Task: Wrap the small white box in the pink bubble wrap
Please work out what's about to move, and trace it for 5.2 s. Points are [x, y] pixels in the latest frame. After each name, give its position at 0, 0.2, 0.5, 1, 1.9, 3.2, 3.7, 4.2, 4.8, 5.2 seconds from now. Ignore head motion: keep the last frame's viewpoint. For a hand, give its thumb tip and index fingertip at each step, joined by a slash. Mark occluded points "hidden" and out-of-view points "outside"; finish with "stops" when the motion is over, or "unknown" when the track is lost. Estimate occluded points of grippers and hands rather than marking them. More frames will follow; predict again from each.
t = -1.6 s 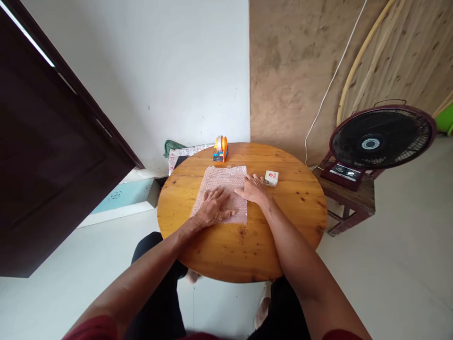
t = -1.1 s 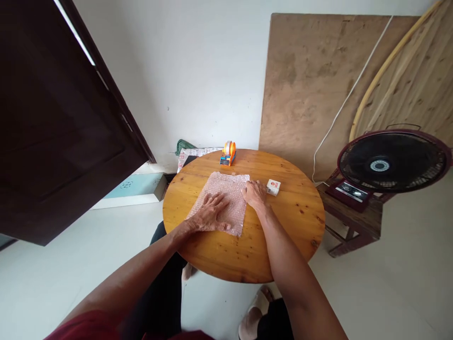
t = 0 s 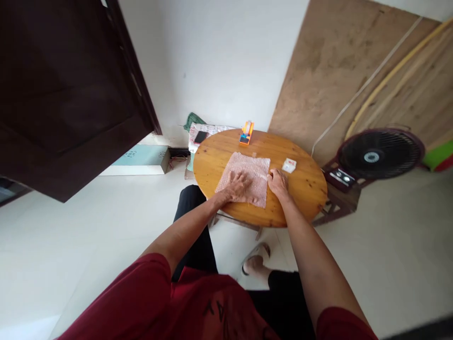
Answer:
right hand: [269, 174]/[268, 171] [274, 188]/[275, 183] [276, 197]/[277, 190] [279, 200]/[277, 195] [280, 201]/[276, 197] [279, 199]/[278, 196] [275, 190]/[274, 188] [231, 168]/[231, 164] [257, 168]/[259, 162] [283, 165]/[288, 152]

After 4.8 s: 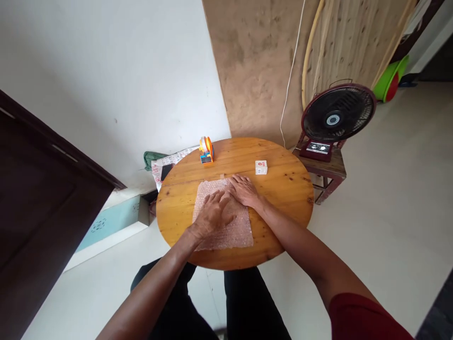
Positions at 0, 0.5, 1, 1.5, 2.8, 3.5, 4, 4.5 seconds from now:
pink bubble wrap sheet: [222, 214] [222, 209] [223, 204] hidden hidden [224, 200] stops
small white box: [261, 167] [257, 166] [251, 165] [235, 182] [226, 195] stops
left hand: [234, 216]/[230, 199] [243, 217]/[236, 192] [245, 210]/[237, 187] unknown
right hand: [228, 188]/[228, 179] [253, 172]/[251, 157] [247, 168]/[251, 159] [235, 184]/[233, 177] [229, 202]/[222, 189] [227, 201]/[221, 190] [230, 201]/[224, 186] [230, 202]/[223, 191]

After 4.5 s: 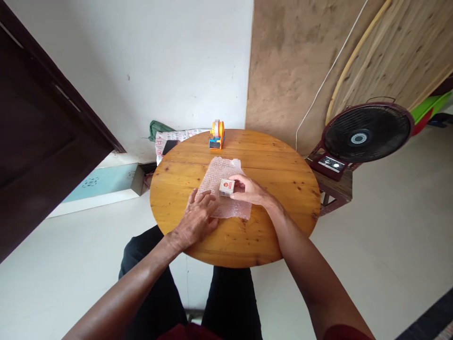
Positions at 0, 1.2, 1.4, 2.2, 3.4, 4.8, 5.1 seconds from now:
pink bubble wrap sheet: [226, 190] [230, 179] [231, 182] [227, 183] [223, 183] [226, 182] [227, 181]
left hand: [213, 217]/[222, 206] [229, 184]/[225, 185] [230, 187]/[226, 188] [229, 189]/[226, 188] [220, 191]/[210, 191] [225, 186]/[217, 190] [225, 186]/[219, 188]
right hand: [231, 197]/[227, 183] [238, 184]/[240, 185] [240, 188]/[241, 189] [232, 188]/[235, 182] [229, 191]/[231, 191] stops

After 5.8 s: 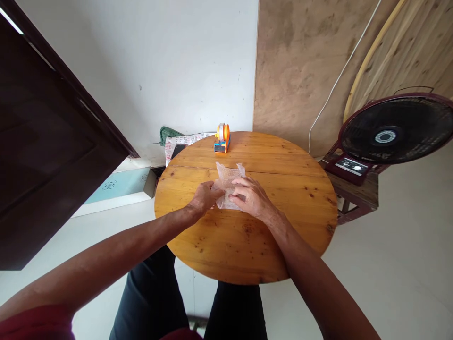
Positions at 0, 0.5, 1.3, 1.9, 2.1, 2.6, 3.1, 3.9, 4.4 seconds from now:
left hand: [225, 192]/[221, 192] [229, 196]/[230, 197] [232, 204]/[236, 202] [233, 208]/[234, 206] [234, 207]/[234, 208] [234, 208]/[234, 208] [234, 208]/[237, 207] [230, 209]/[236, 208] [227, 206]/[233, 207]
right hand: [231, 197]/[233, 199] [232, 198]/[232, 199] [246, 196]/[241, 185] [247, 195]/[247, 194] [249, 193]/[253, 197] [247, 197]/[252, 198] [238, 191]/[245, 176] [239, 193]/[239, 180] [238, 205]/[234, 185]

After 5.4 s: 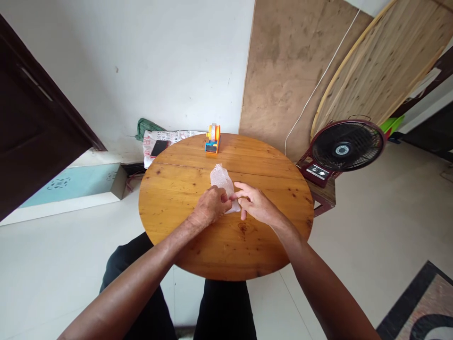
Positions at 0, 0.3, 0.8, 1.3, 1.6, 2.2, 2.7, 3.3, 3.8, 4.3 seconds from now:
left hand: [228, 202]/[225, 205] [229, 201]/[224, 205] [231, 201]/[225, 205] [230, 202]/[227, 186] [231, 201]/[228, 195] [230, 201]/[230, 181] [230, 201]/[226, 182] [232, 203]/[229, 167] [232, 201]/[231, 167] [232, 200]/[237, 190]
right hand: [242, 202]/[232, 183] [244, 201]/[234, 184] [244, 200]/[235, 184] [228, 177]/[234, 181] [233, 176]/[233, 180] [229, 184]/[224, 185] [233, 176]/[234, 178] [237, 180]/[231, 180] [235, 184]/[227, 178] [228, 187]/[225, 186]

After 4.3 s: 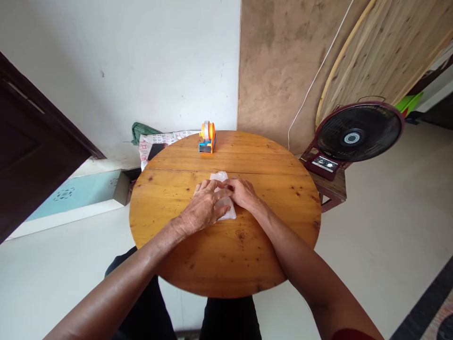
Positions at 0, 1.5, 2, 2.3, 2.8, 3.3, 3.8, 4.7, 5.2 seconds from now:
pink bubble wrap sheet: [223, 196] [221, 189] [223, 191] [221, 190] [221, 190] [220, 192] [222, 198] [222, 214] [220, 217]
left hand: [227, 206]/[232, 194] [226, 204]/[225, 208] [223, 208]/[225, 210] [223, 209]/[226, 211] [222, 207]/[225, 208] [221, 208]/[226, 202] [219, 209]/[216, 196] [214, 211]/[219, 208] [208, 227]/[219, 211]
right hand: [224, 190]/[221, 189] [222, 179]/[224, 179] [223, 179]/[225, 177] [219, 181]/[220, 179] [218, 181]/[216, 177] [216, 183]/[215, 178] [218, 196]/[221, 193] [224, 213]/[215, 214] [234, 228]/[216, 214]

